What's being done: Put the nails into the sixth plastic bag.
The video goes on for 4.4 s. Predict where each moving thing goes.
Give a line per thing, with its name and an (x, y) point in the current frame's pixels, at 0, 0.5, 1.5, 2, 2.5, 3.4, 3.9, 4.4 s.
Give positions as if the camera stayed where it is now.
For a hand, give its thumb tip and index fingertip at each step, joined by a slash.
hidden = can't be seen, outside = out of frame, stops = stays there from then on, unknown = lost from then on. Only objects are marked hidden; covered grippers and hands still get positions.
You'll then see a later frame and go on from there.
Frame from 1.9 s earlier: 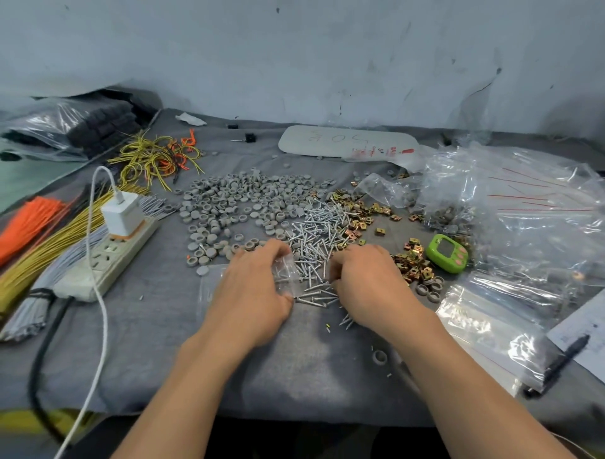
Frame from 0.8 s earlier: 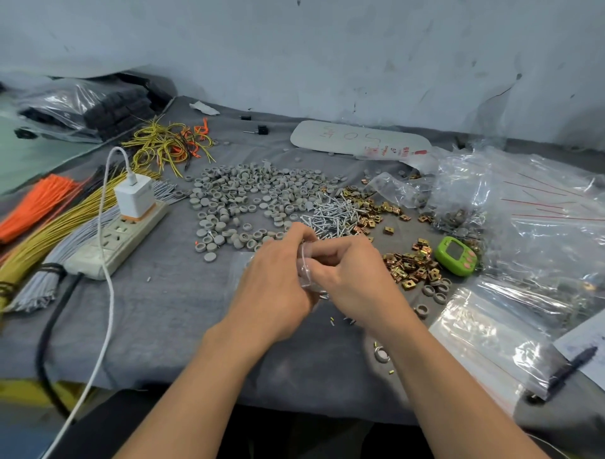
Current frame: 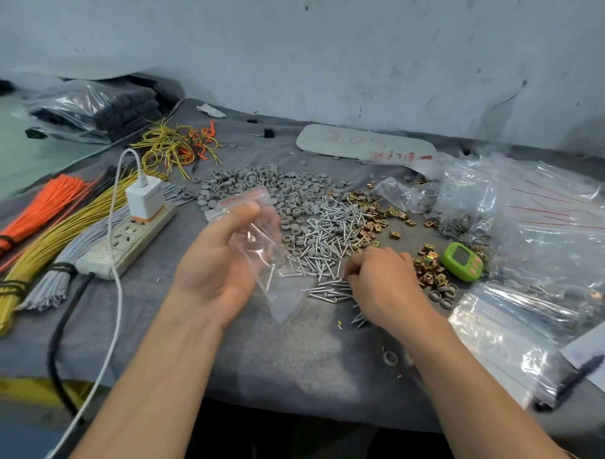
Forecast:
small clear zip bag: (262, 248) (296, 259) (283, 235) (304, 257) (302, 257) (290, 264) (251, 225) (216, 218)
left hand: (264, 212)/(270, 207) (305, 272)/(302, 232) (305, 246)/(283, 211) (306, 261)/(305, 236) (315, 266)/(304, 239) (296, 272)/(296, 242) (269, 235)/(256, 210) (241, 232)/(224, 200)
right hand: (356, 275)/(344, 279) (333, 250)/(329, 249) (353, 290)/(345, 290) (349, 248)/(344, 243) (314, 250)/(301, 241) (294, 267)/(282, 263) (306, 225)/(289, 221) (279, 258)/(277, 246)

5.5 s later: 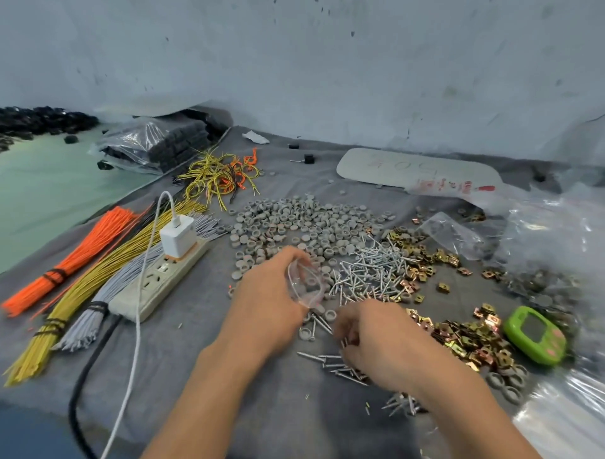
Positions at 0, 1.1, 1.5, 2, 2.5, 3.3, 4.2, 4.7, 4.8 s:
small clear zip bag: (304, 283) (309, 304) (310, 307) (305, 313) (289, 282) (290, 302) (269, 273) (302, 299) (306, 300)
left hand: (321, 298)/(313, 263) (316, 325)/(319, 287) (318, 331)/(320, 289) (316, 340)/(332, 304) (306, 296)/(306, 268) (297, 321)/(297, 288) (288, 281)/(291, 253) (313, 317)/(304, 282) (314, 318)/(308, 283)
right hand: (350, 351)/(339, 346) (366, 334)/(356, 337) (370, 342)/(363, 343) (307, 304)/(296, 308) (353, 297)/(334, 299) (319, 312)/(334, 319) (342, 314)/(317, 303) (334, 294)/(321, 295) (331, 290)/(322, 290)

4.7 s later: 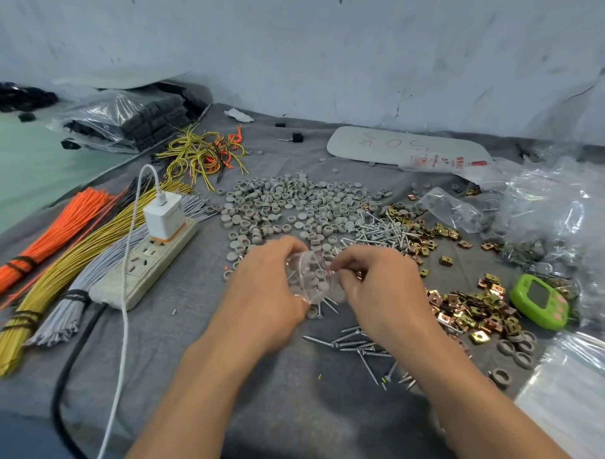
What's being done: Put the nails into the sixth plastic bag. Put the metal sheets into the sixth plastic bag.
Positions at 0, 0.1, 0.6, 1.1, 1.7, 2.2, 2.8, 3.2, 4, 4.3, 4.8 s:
small clear zip bag: (308, 276) (312, 277) (299, 258) (302, 276) (300, 279) (294, 267) (293, 269) (291, 272) (289, 259) (275, 248) (286, 256)
left hand: (320, 294)/(310, 257) (320, 295)/(313, 259) (309, 273)/(302, 255) (306, 288)/(298, 262) (308, 302)/(307, 270) (296, 281)/(288, 264) (294, 280)/(285, 262) (296, 286)/(295, 264) (290, 265)/(280, 252) (276, 255)/(264, 247) (286, 267)/(273, 253)
right hand: (341, 270)/(328, 271) (338, 265)/(330, 265) (353, 242)/(340, 238) (336, 297)/(321, 290) (307, 281)/(295, 282) (330, 285)/(302, 261) (334, 290)/(318, 281) (299, 270)/(286, 270) (324, 273)/(307, 268) (306, 317)/(288, 301) (327, 285)/(306, 277)

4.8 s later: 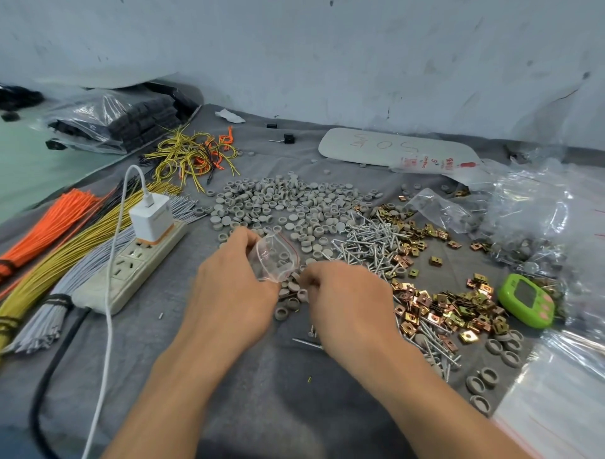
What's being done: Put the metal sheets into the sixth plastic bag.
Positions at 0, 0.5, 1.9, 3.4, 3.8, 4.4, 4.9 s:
small clear zip bag: (275, 257) (281, 277) (283, 276) (290, 276) (303, 269) (313, 278) (306, 279)
left hand: (276, 269)/(262, 255) (296, 303)/(292, 280) (292, 299)/(301, 268) (303, 292)/(306, 271) (316, 290)/(318, 246) (319, 296)/(324, 255) (314, 298)/(310, 254)
right hand: (317, 286)/(296, 279) (283, 282)/(271, 285) (285, 283)/(278, 279) (304, 272)/(292, 284) (367, 282)/(364, 260) (379, 281)/(369, 282) (394, 283)/(385, 268)

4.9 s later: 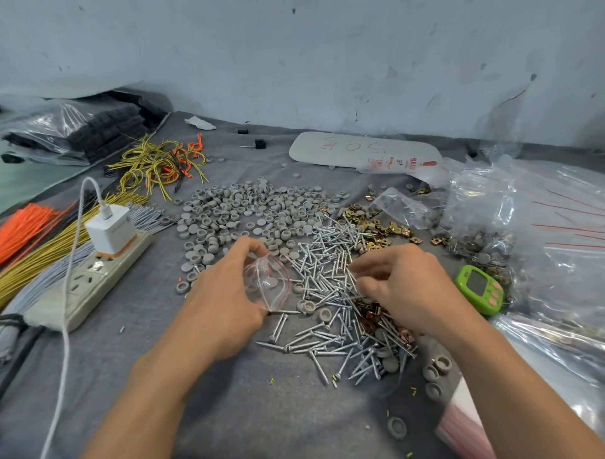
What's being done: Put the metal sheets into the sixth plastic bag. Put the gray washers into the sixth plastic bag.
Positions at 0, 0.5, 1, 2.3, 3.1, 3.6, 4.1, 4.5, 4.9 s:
small clear zip bag: (268, 283) (269, 283) (280, 284) (249, 267) (225, 227) (307, 286) (296, 283) (294, 281) (300, 282)
small brass metal sheet clip: hidden hidden hidden hidden hidden (323, 272) (310, 278) hidden hidden
left hand: (277, 301)/(270, 258) (278, 300)/(271, 263) (296, 300)/(284, 262) (253, 236)/(263, 231) (246, 217)/(243, 210) (315, 301)/(312, 258) (312, 293)/(305, 254) (313, 289)/(300, 266) (316, 293)/(304, 264)
right hand: (356, 281)/(347, 267) (398, 298)/(380, 299) (382, 262)/(376, 264) (385, 297)/(382, 301) (378, 256)/(354, 266) (324, 267)/(327, 283) (313, 268)/(322, 298) (339, 252)/(329, 261) (379, 299)/(379, 305)

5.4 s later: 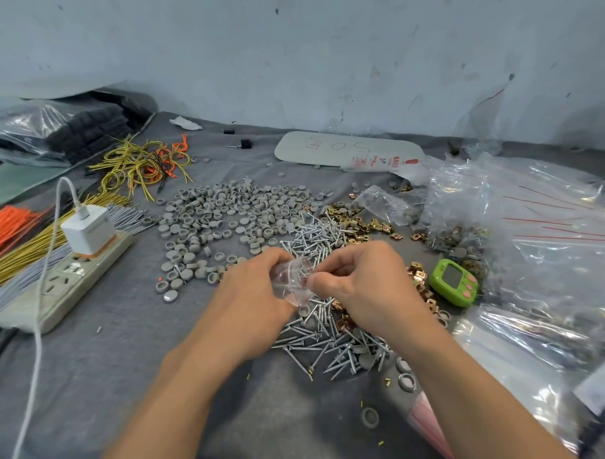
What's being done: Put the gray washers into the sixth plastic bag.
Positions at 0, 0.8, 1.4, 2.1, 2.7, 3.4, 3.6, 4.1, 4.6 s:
small brass metal sheet clip: hidden hidden hidden hidden hidden hidden (325, 284) (308, 280) hidden
left hand: (310, 292)/(299, 266) (310, 291)/(298, 268) (311, 292)/(302, 269) (315, 294)/(302, 273) (317, 296)/(303, 273) (317, 298)/(304, 272) (316, 299)/(304, 272) (311, 300)/(301, 272) (299, 302)/(303, 278)
right hand: (306, 280)/(313, 285) (365, 300)/(346, 299) (365, 279)/(365, 286) (360, 269)/(341, 273) (368, 276)/(351, 287) (344, 291)/(329, 287) (334, 299)/(322, 290) (314, 289)/(308, 282) (301, 284)/(287, 296)

